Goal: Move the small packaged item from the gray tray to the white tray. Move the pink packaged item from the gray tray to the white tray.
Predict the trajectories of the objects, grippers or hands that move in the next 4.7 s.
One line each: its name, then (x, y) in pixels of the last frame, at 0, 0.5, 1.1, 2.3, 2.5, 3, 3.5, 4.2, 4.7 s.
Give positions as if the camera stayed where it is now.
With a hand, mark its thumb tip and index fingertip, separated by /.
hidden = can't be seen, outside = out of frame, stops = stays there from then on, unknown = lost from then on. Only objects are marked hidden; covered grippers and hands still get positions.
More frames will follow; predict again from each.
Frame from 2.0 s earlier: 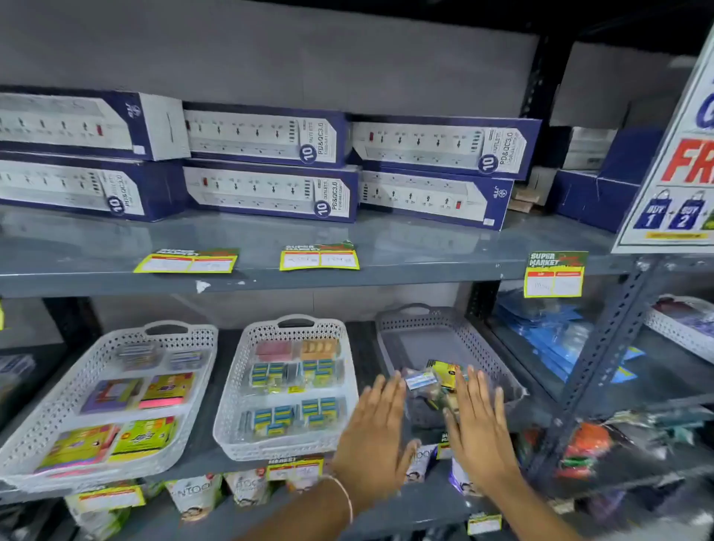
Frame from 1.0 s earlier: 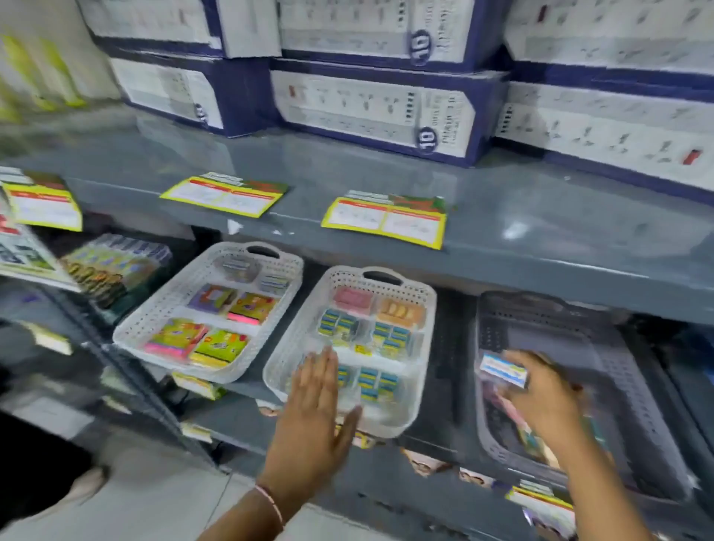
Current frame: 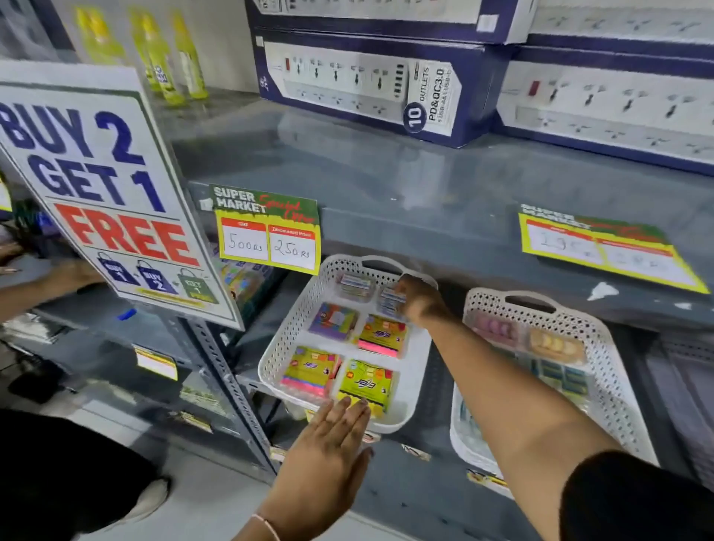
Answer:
pink pack: hidden hidden hidden outside outside (557, 333) (500, 321) (493, 321) (501, 324)
left hand: (371, 449)/(366, 416) (371, 447)/(368, 414) (402, 451)/(390, 402) outside outside (506, 482)/(490, 427) (490, 489)/(485, 432) (495, 489)/(483, 432) (615, 534)/(596, 460)
right hand: (398, 303)/(399, 294) (398, 319)/(399, 301) (420, 323)/(430, 292) outside outside (578, 339)/(577, 332) (532, 320)/(522, 324) (504, 338)/(497, 332) (634, 383)/(631, 364)

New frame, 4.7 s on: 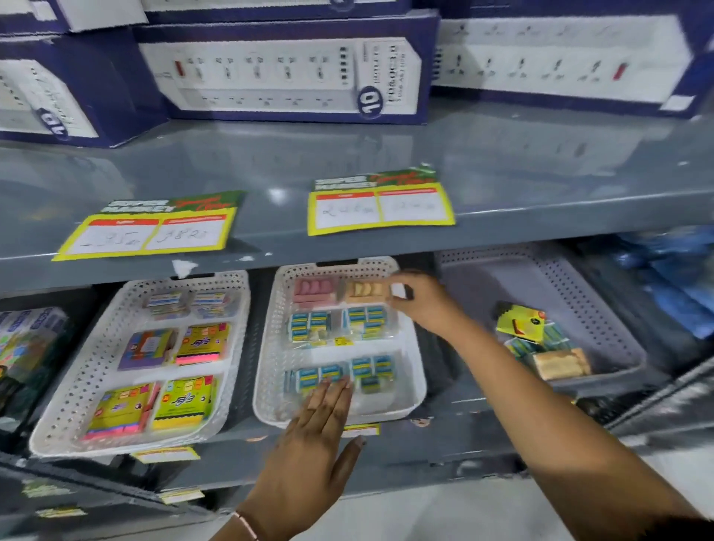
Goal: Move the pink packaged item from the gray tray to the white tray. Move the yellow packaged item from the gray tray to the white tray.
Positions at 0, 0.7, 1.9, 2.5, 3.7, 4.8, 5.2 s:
pale orange pack: (560, 364) (560, 366) (365, 285) (362, 287) (368, 284) stops
yellow sticky note pack: (522, 323) (522, 323) (522, 323) (522, 323) (524, 318) (177, 378) (197, 395)
left hand: (371, 439)/(359, 384) (448, 444)/(430, 399) (311, 445)/(301, 428) (315, 448)/(296, 401) (440, 437)/(412, 407) (176, 484)/(169, 452) (167, 484)/(167, 448)
right hand: (404, 303)/(401, 288) (577, 375)/(556, 358) (368, 257)/(372, 263) (382, 294)/(375, 279) (504, 334)/(531, 338) (194, 376)/(188, 365) (205, 370)/(207, 364)

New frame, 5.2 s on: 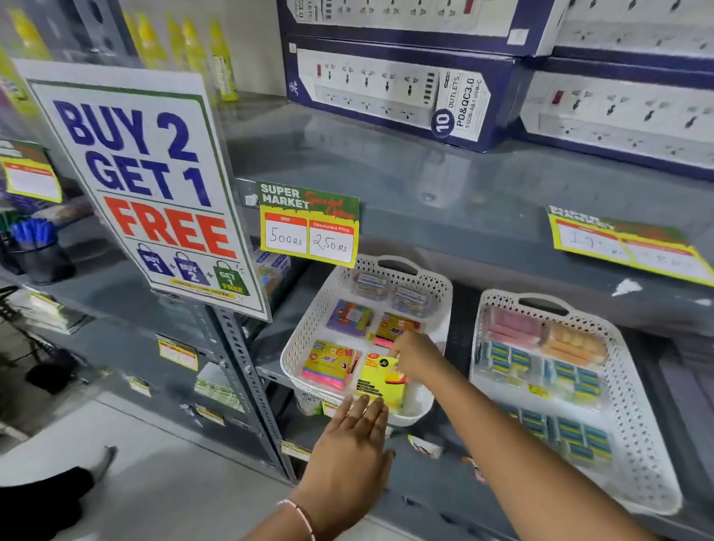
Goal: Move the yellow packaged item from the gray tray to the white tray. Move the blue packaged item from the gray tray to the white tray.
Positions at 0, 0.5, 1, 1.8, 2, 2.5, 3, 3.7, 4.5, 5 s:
clear pack of blue-yellow erasers: outside outside outside outside outside (512, 417) (502, 410) (510, 412) (515, 415) (515, 415)
clear pack of blue-yellow erasers: hidden hidden outside outside outside outside outside outside outside (689, 430)
left hand: (390, 454)/(380, 418) (390, 467)/(382, 408) (583, 518)/(569, 443) outside/(657, 484) (590, 511)/(559, 454) (535, 498)/(521, 447) (537, 498)/(521, 449) (552, 492)/(517, 448) outside (616, 491)/(564, 444)
right hand: (401, 359)/(398, 354) (413, 363)/(403, 350) outside outside outside (529, 452)/(513, 399) (524, 443)/(510, 407) (524, 445)/(517, 390) outside (699, 432)/(698, 398)

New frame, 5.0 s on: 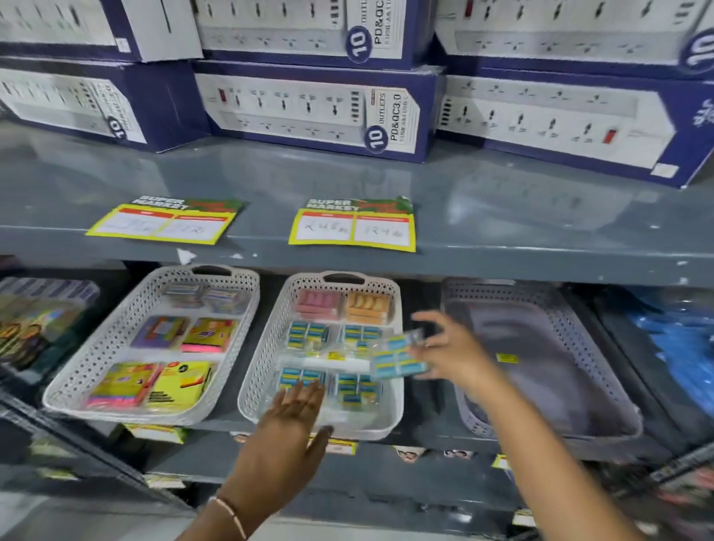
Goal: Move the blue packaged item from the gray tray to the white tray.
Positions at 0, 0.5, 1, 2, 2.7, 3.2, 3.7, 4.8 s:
clear pack of blue-yellow erasers: (397, 356) (349, 386) (344, 388) (347, 379) (350, 384) (341, 383) (342, 384) (350, 385)
left hand: (329, 424)/(314, 396) (294, 422)/(287, 410) (296, 428)/(287, 412) (298, 433)/(286, 412) (298, 434)/(285, 411) (298, 430)/(286, 414) stops
right hand: (401, 356)/(403, 328) (371, 376)/(365, 368) (345, 421)/(343, 372) (337, 359)/(353, 352) (366, 375)/(370, 358) (347, 411)/(350, 379) (347, 417)/(348, 380) (345, 356)/(350, 319)

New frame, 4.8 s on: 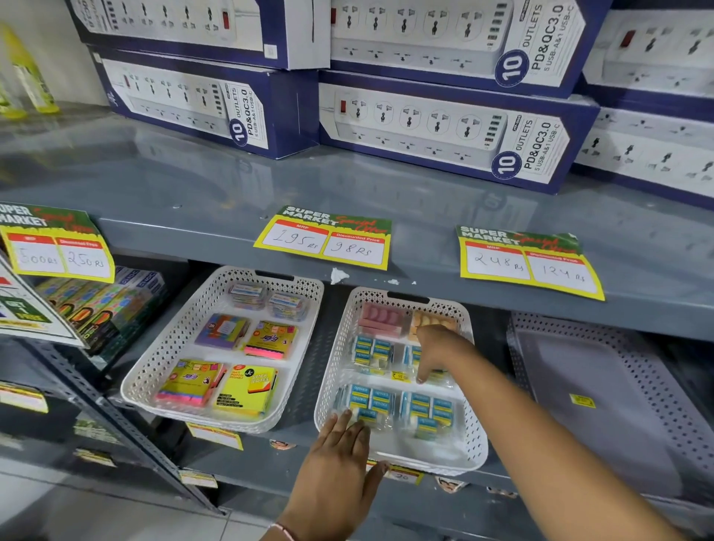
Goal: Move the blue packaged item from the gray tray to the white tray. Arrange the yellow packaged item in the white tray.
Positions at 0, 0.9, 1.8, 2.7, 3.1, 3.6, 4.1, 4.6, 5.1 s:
left hand: (383, 456)/(361, 442) (382, 461)/(361, 441) (381, 467)/(360, 435) (382, 475)/(366, 436) (211, 323)/(218, 343) (233, 339)/(229, 368) (242, 423)/(269, 371) (249, 423)/(267, 377) (194, 402)/(220, 350)
right hand: (418, 380)/(419, 341) (427, 392)/(403, 360) (368, 378)/(369, 347) (361, 373)/(366, 340) (272, 336)/(266, 339) (236, 362)/(227, 373) (239, 366)/(233, 370) (239, 362)/(239, 370) (250, 353)/(249, 362)

